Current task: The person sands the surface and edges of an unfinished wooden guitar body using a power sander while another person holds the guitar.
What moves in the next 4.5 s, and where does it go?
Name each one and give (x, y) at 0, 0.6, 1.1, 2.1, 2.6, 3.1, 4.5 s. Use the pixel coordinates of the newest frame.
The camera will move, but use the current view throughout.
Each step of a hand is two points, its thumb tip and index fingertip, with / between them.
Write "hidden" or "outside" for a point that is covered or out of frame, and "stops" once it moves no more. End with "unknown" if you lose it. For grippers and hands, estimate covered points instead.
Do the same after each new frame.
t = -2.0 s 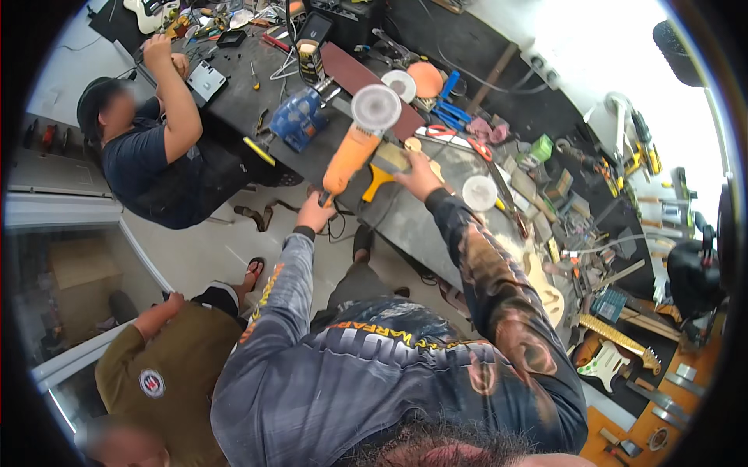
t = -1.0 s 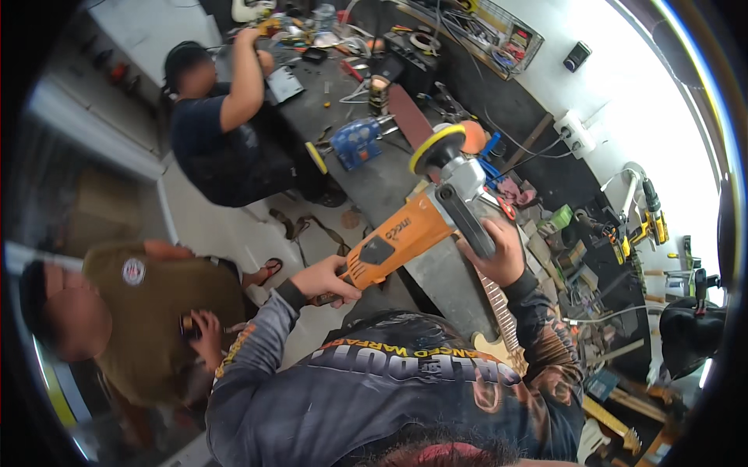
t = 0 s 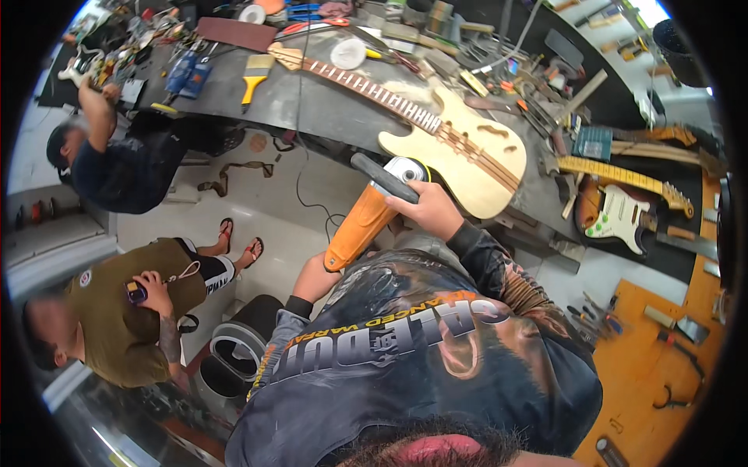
orange power sander: (372, 211) (434, 214) (433, 213) (430, 212) (418, 209) (401, 201) (388, 195)
left hand: (342, 269)/(339, 257) (398, 262)/(384, 254) (400, 258)/(380, 257) (394, 262)/(379, 260) (390, 260)/(377, 257) (377, 256)/(367, 252) (368, 255)/(361, 251)
right hand: (389, 198)/(400, 201) (468, 205)/(468, 212) (471, 202)/(470, 215) (469, 200)/(466, 211) (453, 190)/(453, 201) (431, 178)/(434, 190) (412, 172)/(420, 183)

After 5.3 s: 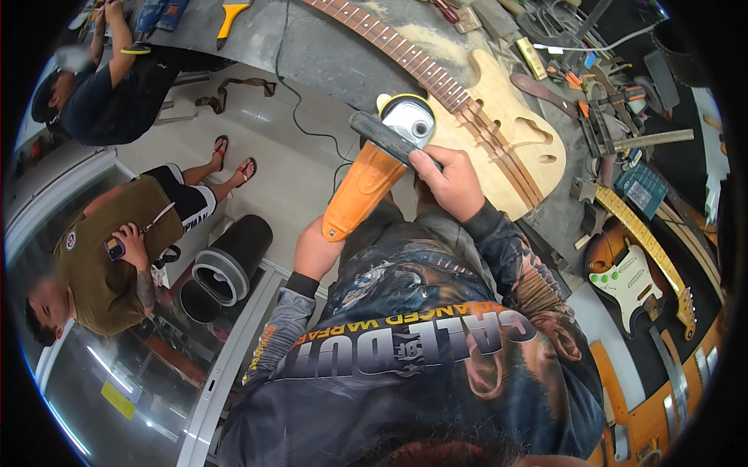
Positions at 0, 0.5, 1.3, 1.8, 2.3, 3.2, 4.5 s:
orange power sander: (376, 168) (389, 172) (391, 181) (410, 198) (368, 178) (344, 158) (383, 175)
left hand: (341, 228)/(336, 221) (350, 232)/(344, 224) (355, 240)/(350, 230) (368, 248)/(361, 238) (337, 238)/(333, 227) (321, 228)/(316, 217) (341, 236)/(335, 226)
right hand: (409, 155)/(412, 163) (425, 160)/(425, 166) (429, 175)/(429, 178) (454, 198)/(453, 204) (398, 169)/(407, 177) (365, 147)/(380, 153) (417, 177)/(424, 182)

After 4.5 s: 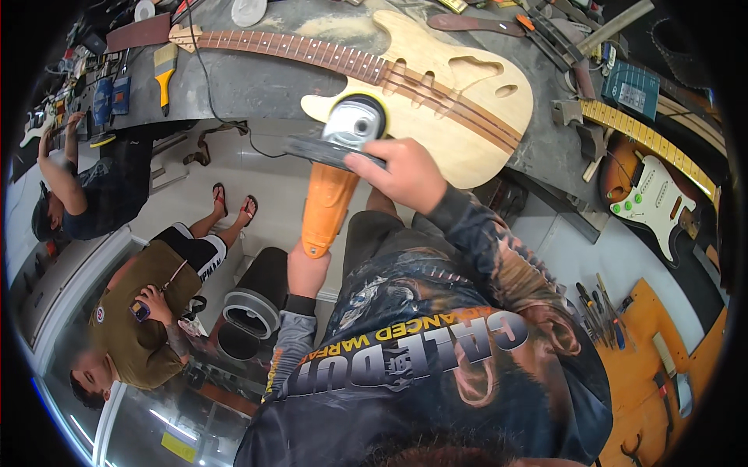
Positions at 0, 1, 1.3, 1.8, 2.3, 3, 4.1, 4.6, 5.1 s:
orange power sander: (335, 174) (388, 198) (324, 182) (391, 192) (451, 164) (446, 160) (448, 139) (461, 125) (458, 114)
left hand: (325, 245)/(319, 237) (356, 256)/(349, 245) (325, 252)/(319, 247) (350, 253)/(345, 240) (387, 225)/(384, 213) (381, 227)/(378, 215) (381, 204)/(375, 192) (374, 170)/(373, 157) (366, 150)/(366, 136)
right hand: (349, 163)/(367, 166) (423, 198)/(428, 197) (330, 175)/(353, 172) (430, 198)/(434, 200) (509, 168)/(499, 167) (503, 165)/(499, 174) (507, 142)/(500, 156) (523, 136)/(511, 148) (521, 128)/(507, 140)

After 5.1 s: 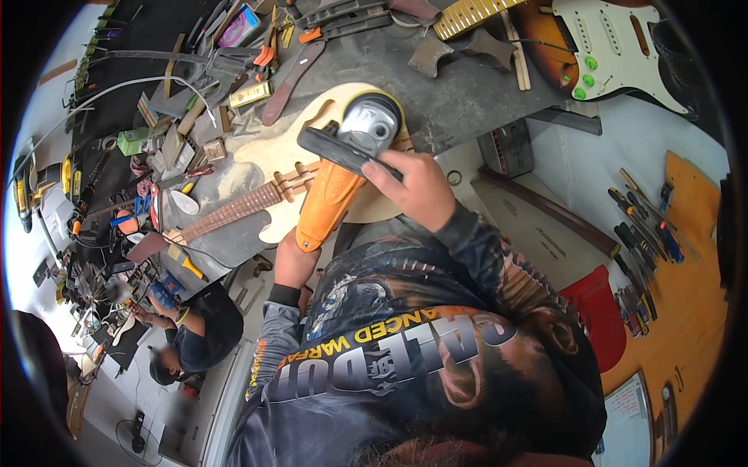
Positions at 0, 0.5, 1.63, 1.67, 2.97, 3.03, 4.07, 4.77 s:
orange power sander: (341, 172) (330, 161) (353, 166) (352, 168) (353, 160) (351, 160) (375, 213) (354, 229)
left hand: (318, 238)/(313, 226) (316, 233)/(311, 222) (328, 232)/(322, 223) (330, 234)/(324, 225) (361, 230)/(354, 229) (361, 230)/(354, 230) (382, 271)/(373, 268) unknown
right hand: (363, 166)/(378, 170) (345, 149)/(362, 150) (364, 153)/(380, 157) (367, 155)/(383, 158) (366, 128)/(396, 132) (366, 127)/(398, 132) (386, 212)/(401, 203) (381, 221)/(394, 212)

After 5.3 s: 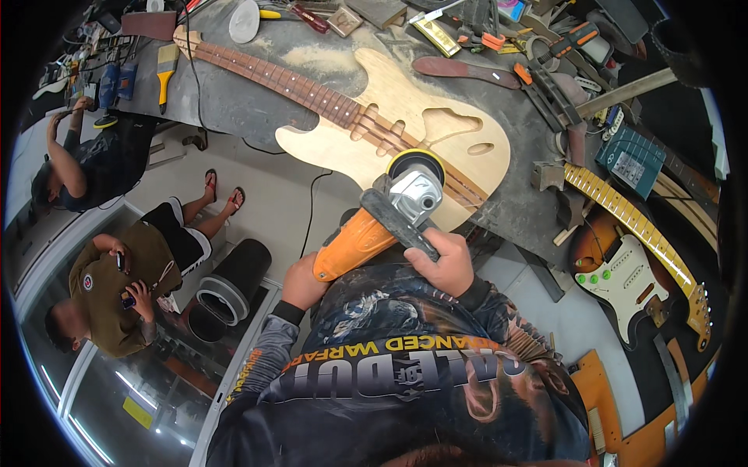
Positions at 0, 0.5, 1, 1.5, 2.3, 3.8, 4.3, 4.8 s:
orange power sander: (378, 222) (375, 209) (391, 182) (403, 174) (401, 167) (398, 147) (392, 139) (408, 141)
left hand: (336, 268)/(325, 260) (336, 260)/(327, 253) (352, 242)/(343, 239) (362, 243)/(354, 239) (365, 244)/(357, 238) (382, 231)/(370, 227) (381, 228)/(371, 221) (377, 226)/(367, 220)
right hand: (405, 251)/(416, 241) (404, 229)/(414, 218) (440, 171)/(455, 188) (473, 141)/(466, 165) (471, 123)/(462, 149) (457, 76)/(453, 97) (449, 54)/(447, 85) (484, 98)/(478, 82)

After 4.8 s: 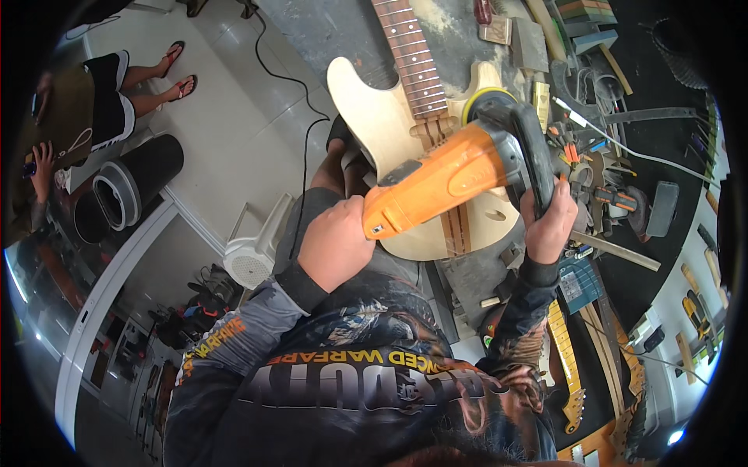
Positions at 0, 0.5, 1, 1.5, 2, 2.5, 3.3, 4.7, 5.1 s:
orange power sander: (456, 172) (455, 146) (461, 137) (466, 152) (453, 144) (448, 178) (432, 172) (451, 212) (439, 235)
left hand: (367, 225)/(359, 213) (361, 207)/(354, 194) (363, 195)/(358, 183) (369, 199)/(363, 188) (361, 192)/(357, 183) (357, 207)/(351, 195) (327, 199)/(329, 184) (355, 215)/(356, 202) (349, 224)/(348, 210)
right hand: (536, 187)/(542, 173) (557, 150)/(529, 153) (556, 144)/(538, 153) (557, 161)/(532, 169) (540, 149)/(531, 150) (533, 193)/(518, 206) (510, 203)/(485, 206) (513, 251)/(495, 248) (490, 279)/(467, 287)

